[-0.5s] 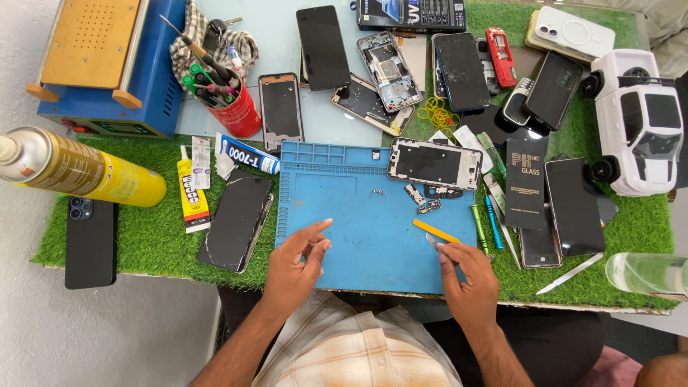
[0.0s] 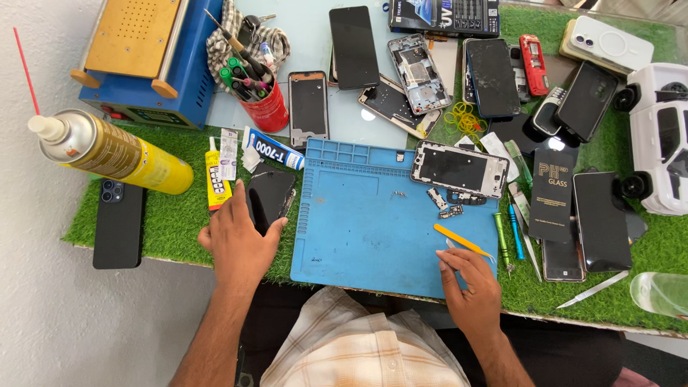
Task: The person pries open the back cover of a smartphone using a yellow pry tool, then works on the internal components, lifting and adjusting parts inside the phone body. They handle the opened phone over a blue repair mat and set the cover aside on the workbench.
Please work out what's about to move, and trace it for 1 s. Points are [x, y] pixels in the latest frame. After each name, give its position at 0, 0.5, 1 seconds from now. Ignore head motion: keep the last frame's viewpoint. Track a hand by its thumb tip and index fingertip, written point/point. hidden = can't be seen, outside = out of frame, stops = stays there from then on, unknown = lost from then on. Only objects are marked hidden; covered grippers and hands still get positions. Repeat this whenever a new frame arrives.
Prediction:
left hand: [284, 224]/[237, 184] [280, 226]/[232, 183] [267, 233]/[213, 184]
right hand: [442, 264]/[440, 253] [450, 271]/[448, 260] [455, 273]/[453, 263]

